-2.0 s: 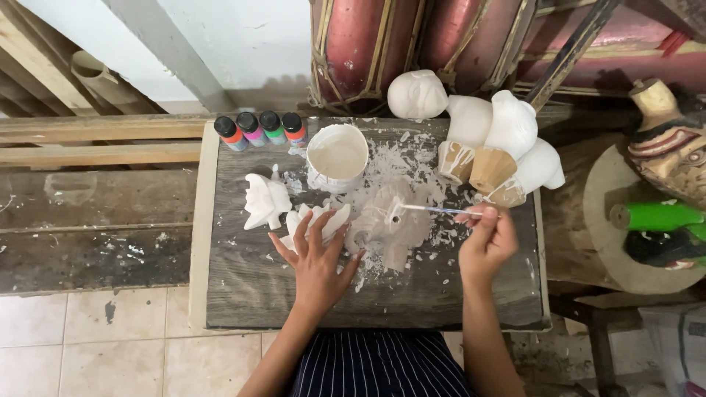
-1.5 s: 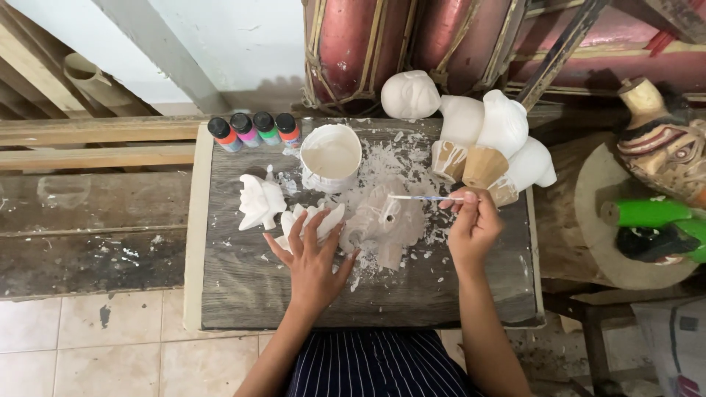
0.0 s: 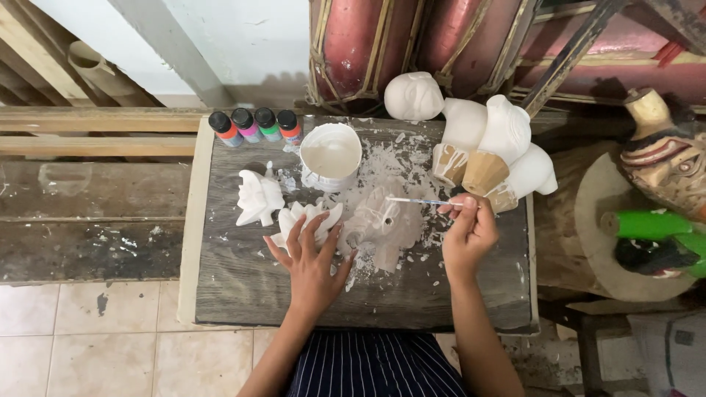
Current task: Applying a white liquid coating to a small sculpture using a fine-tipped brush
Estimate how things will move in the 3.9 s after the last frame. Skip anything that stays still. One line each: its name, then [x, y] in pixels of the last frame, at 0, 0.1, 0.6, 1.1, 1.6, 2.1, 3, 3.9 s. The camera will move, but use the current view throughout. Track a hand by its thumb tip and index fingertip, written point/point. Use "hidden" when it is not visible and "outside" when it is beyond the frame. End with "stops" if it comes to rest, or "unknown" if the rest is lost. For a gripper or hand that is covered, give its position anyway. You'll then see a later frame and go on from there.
fine-tipped paintbrush: [426, 202] [427, 199] [409, 238] [406, 240] [407, 234] [410, 247] [420, 217] [433, 204]
right hand: [471, 197]/[450, 205] [471, 198]/[450, 205] [452, 243]/[431, 243] [446, 242]/[426, 244] [445, 240]/[429, 241] [447, 254]/[427, 255] [462, 208]/[441, 219] [475, 199]/[452, 206]

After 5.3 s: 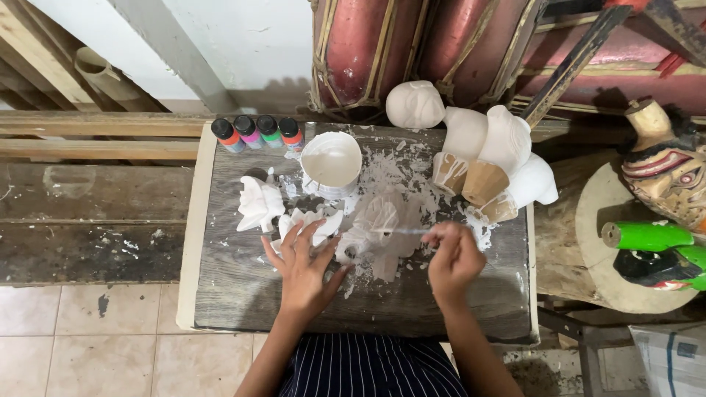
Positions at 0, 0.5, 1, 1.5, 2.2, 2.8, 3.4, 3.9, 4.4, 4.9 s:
fine-tipped paintbrush: [408, 230] [398, 235] [428, 222] [397, 262] [426, 239] [427, 239] [420, 248] [426, 237] [416, 227] [424, 208]
right hand: [453, 230]/[434, 232] [411, 263]/[403, 253] [473, 220]/[453, 226] [406, 285]/[404, 274] [470, 250]/[451, 250] [476, 238]/[455, 241] [461, 259]/[442, 258] [466, 244]/[448, 245] [444, 243]/[431, 243] [464, 206]/[442, 214]

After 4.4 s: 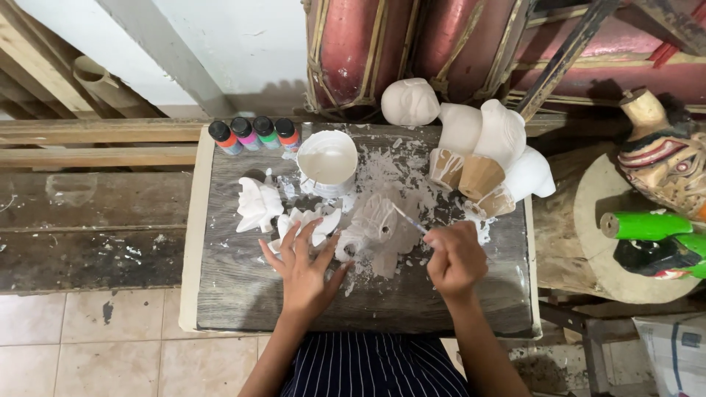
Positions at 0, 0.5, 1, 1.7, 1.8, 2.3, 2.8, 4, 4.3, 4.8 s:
fine-tipped paintbrush: [414, 223] [421, 203] [393, 237] [327, 161] [333, 168] [404, 185] [407, 214] [406, 217] [421, 200] [384, 242]
right hand: [441, 238]/[429, 238] [460, 200]/[439, 209] [419, 253]/[407, 249] [326, 156]/[334, 162] [329, 162]/[337, 167] [454, 173]/[437, 178] [455, 199]/[432, 210] [450, 209]/[431, 215] [465, 196]/[445, 200] [394, 269]/[392, 259]

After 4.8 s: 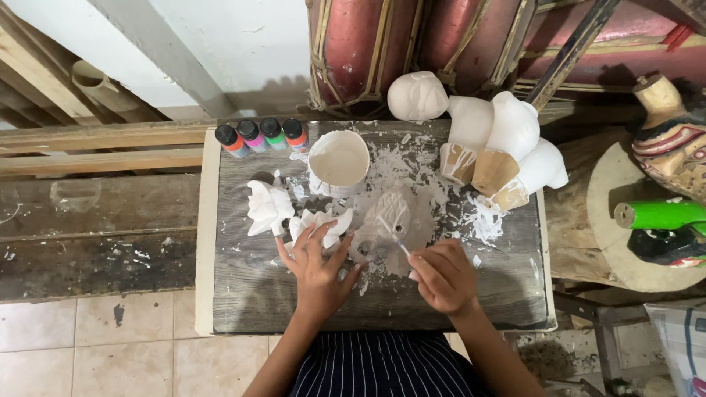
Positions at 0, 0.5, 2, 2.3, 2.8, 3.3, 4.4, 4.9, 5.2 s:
fine-tipped paintbrush: [398, 241] [434, 211] [408, 261] [417, 251] [428, 207] [411, 242] [420, 207] [407, 226] [403, 221]
right hand: [410, 269]/[408, 259] [482, 210]/[462, 214] [424, 295]/[423, 283] [449, 262]/[438, 260] [472, 211]/[453, 218] [450, 255]/[434, 252] [467, 197]/[448, 207] [410, 237]/[406, 236] [437, 225]/[421, 232]

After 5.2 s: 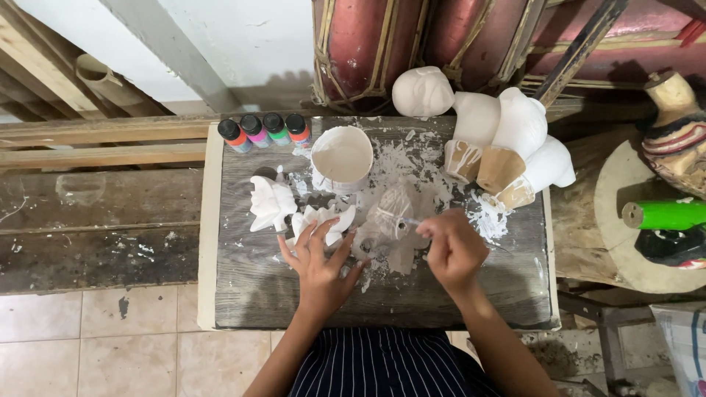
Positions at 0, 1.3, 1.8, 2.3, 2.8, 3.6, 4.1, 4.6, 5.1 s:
fine-tipped paintbrush: [406, 219] [431, 189] [400, 244] [448, 200] [401, 253] [416, 253] [432, 250] [387, 171] [376, 145]
right hand: [440, 224]/[424, 231] [473, 178]/[454, 187] [405, 263]/[402, 254] [498, 204]/[476, 209] [416, 283]/[411, 269] [430, 286]/[426, 274] [468, 263]/[454, 259] [414, 159]/[404, 165] [416, 106]/[396, 126]

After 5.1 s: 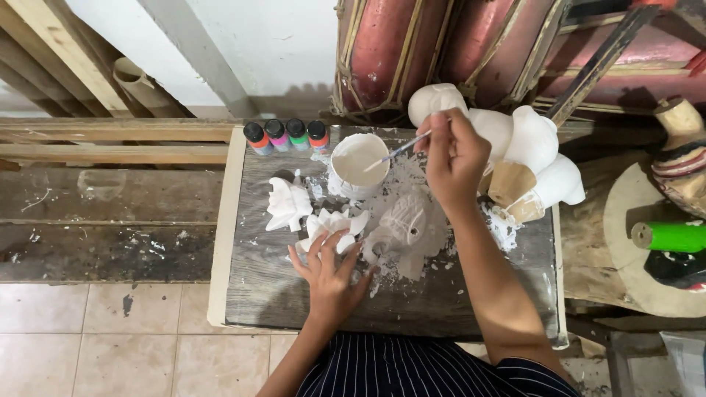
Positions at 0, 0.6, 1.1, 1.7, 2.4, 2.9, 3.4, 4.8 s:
fine-tipped paintbrush: [398, 150] [368, 171] [444, 206] [435, 244] [393, 265] [404, 253] [393, 255] [409, 247]
right hand: [438, 115]/[418, 134] [369, 172]/[372, 173] [513, 199]/[485, 204] [481, 250]/[462, 248] [420, 289]/[412, 279] [427, 267]/[416, 260] [414, 270]/[405, 265] [446, 237]/[428, 245]

